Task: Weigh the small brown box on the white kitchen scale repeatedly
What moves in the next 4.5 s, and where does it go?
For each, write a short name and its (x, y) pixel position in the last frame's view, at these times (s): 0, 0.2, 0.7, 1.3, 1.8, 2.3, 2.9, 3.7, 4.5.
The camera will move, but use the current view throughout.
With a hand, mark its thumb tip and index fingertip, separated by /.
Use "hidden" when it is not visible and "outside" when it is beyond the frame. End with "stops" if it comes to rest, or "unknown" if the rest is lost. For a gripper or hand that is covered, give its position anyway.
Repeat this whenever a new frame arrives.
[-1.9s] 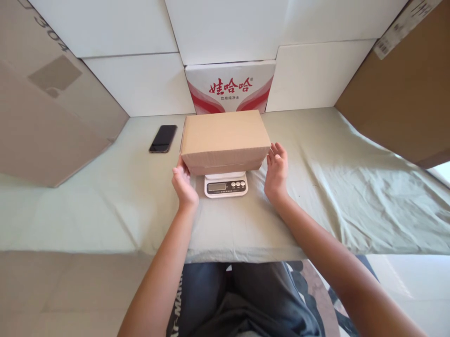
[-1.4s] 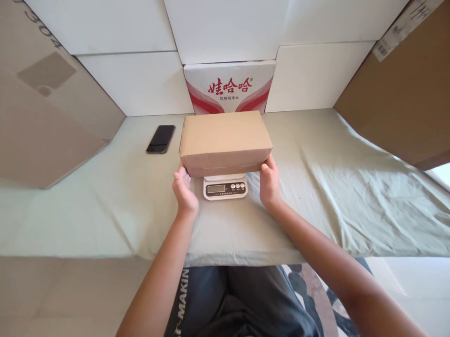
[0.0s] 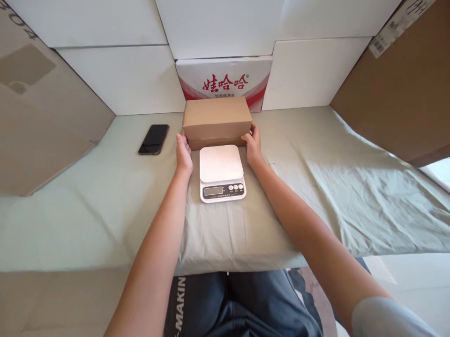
small brown cardboard box: (217, 123) (218, 122) (218, 122) (212, 109) (219, 139) (220, 143) stops
left hand: (174, 132)/(188, 126) (172, 134)/(186, 127) (172, 133)/(188, 127) (155, 136)/(177, 122) (156, 174)/(179, 158) (152, 175)/(173, 158) (149, 173)/(174, 156) (156, 171)/(178, 158) (163, 172)/(180, 156)
right hand: (243, 133)/(247, 124) (245, 134)/(248, 124) (242, 138)/(241, 124) (240, 136)/(241, 118) (250, 169)/(249, 150) (258, 164)/(261, 144) (264, 157)/(267, 141) (260, 156)/(258, 143) (258, 157)/(251, 146)

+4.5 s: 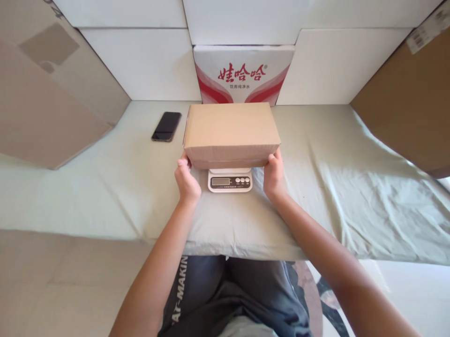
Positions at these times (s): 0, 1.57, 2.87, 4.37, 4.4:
small brown cardboard box: (231, 136) (232, 113) (231, 112) (235, 138) (236, 138)
left hand: (176, 159)/(192, 146) (187, 122)/(195, 117) (194, 121)/(206, 122) (186, 167)/(195, 148) (186, 167)/(194, 148)
right hand: (269, 153)/(262, 141) (259, 124)/(263, 112) (249, 132)/(252, 115) (263, 169)/(268, 145) (263, 169)/(269, 144)

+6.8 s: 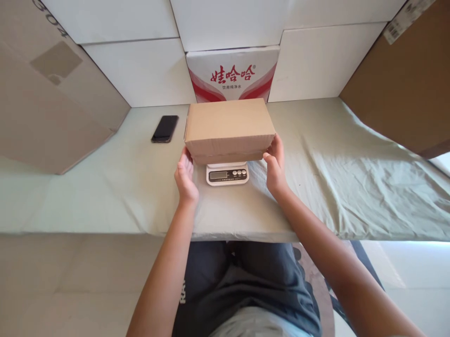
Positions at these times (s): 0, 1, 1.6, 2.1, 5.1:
small brown cardboard box: (229, 131) (225, 99) (225, 111) stops
left hand: (177, 161)/(188, 144) (191, 117)/(200, 114) (193, 121)/(204, 120) (190, 122)/(202, 119) (196, 123)/(200, 118)
right hand: (264, 154)/(269, 131) (249, 114)/(256, 97) (246, 128)/(252, 111) (244, 144)/(257, 125) (240, 129)/(247, 109)

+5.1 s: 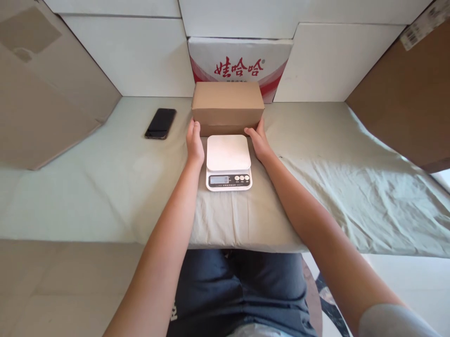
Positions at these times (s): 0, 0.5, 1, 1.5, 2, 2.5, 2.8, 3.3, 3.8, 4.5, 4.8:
small brown cardboard box: (227, 108) (234, 112) (233, 130) stops
left hand: (196, 120)/(201, 115) (175, 154)/(184, 132) (186, 164)/(190, 145) (180, 163)/(188, 146) (181, 162)/(189, 147) (181, 162)/(187, 145) (160, 161)/(172, 143) (159, 134)/(178, 124) (143, 134)/(174, 123) (153, 133)/(179, 123) (150, 144)/(177, 129)
right hand: (244, 130)/(252, 109) (264, 157)/(277, 117) (259, 165)/(269, 134) (258, 163)/(268, 138) (259, 164)/(269, 139) (259, 164)/(268, 139) (282, 151)/(288, 134) (281, 148)/(281, 138) stops

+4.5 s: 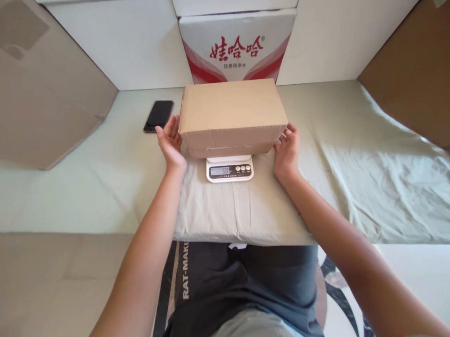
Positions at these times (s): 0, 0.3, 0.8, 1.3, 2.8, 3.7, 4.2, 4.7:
small brown cardboard box: (232, 118) (232, 118) (232, 118) (232, 118) (232, 119) (234, 94) (227, 92) (225, 97)
left hand: (150, 126)/(176, 115) (148, 137)/(174, 121) (157, 133)/(180, 121) (158, 136)/(180, 121) (158, 132)/(179, 129) (157, 118)/(186, 113) (177, 101)/(197, 100) (177, 104)/(198, 102)
right hand: (286, 131)/(284, 123) (286, 132)/(282, 124) (283, 131)/(279, 128) (283, 130)/(277, 128) (283, 131)/(273, 125) (276, 118)/(275, 95) (254, 101)/(253, 90) (252, 104)/(252, 95)

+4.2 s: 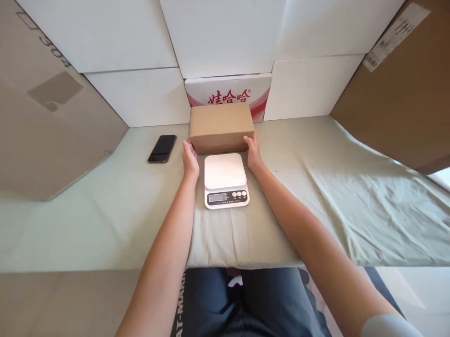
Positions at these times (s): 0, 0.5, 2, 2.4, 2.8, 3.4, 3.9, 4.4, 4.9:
small brown cardboard box: (221, 127) (220, 131) (223, 135) (224, 147) stops
left hand: (179, 136)/(196, 134) (179, 139)/(197, 135) (158, 184)/(181, 160) (168, 193)/(186, 171) (172, 187)/(186, 168) (172, 188)/(186, 168) (160, 187)/(175, 164) (155, 189)/(176, 164) (158, 184)/(176, 165)
right hand: (244, 135)/(244, 126) (243, 137)/(242, 130) (249, 175)/(262, 141) (251, 179)/(261, 151) (250, 176)/(257, 152) (252, 173)/(256, 152) (269, 165)/(271, 146) (273, 161)/(267, 152) (274, 159)/(267, 156)

